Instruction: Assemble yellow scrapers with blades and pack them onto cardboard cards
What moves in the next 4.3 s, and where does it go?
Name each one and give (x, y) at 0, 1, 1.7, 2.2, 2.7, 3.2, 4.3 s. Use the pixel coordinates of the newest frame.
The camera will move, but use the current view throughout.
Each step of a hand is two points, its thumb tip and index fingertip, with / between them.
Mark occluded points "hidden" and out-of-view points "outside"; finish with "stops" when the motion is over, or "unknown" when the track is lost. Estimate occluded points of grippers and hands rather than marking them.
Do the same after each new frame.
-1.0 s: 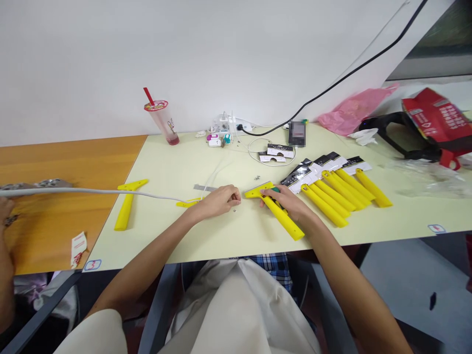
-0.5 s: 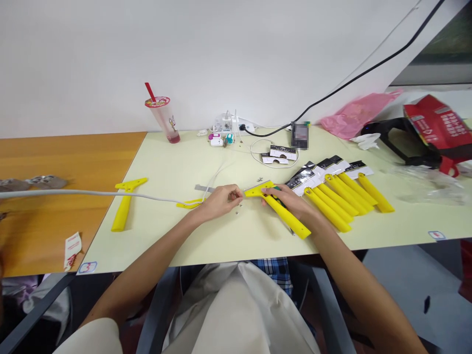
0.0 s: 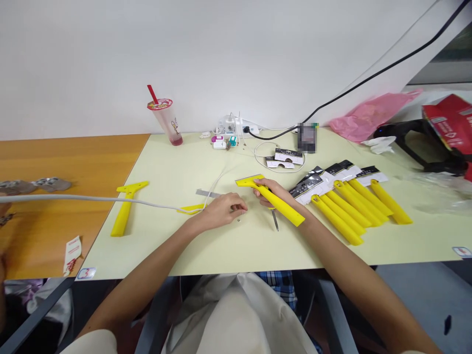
yellow scraper with blade: (273, 199) (271, 200) (266, 205) (269, 209) (268, 209) (268, 210) (264, 219)
green-handled screwdriver: (273, 211) (272, 214) (271, 217) (271, 221) (270, 222) (271, 223) (267, 220)
left hand: (245, 211)/(246, 214) (243, 208)/(241, 209) (235, 182)/(232, 183) (239, 191)/(243, 192) (237, 191)/(242, 190) (236, 190)/(242, 188) (245, 196)/(243, 194)
right hand: (250, 180)/(257, 192) (251, 181)/(255, 188) (249, 185)/(251, 190) (247, 186)/(251, 196) (245, 187)/(250, 195) (245, 188)/(249, 195) (237, 205)/(242, 214)

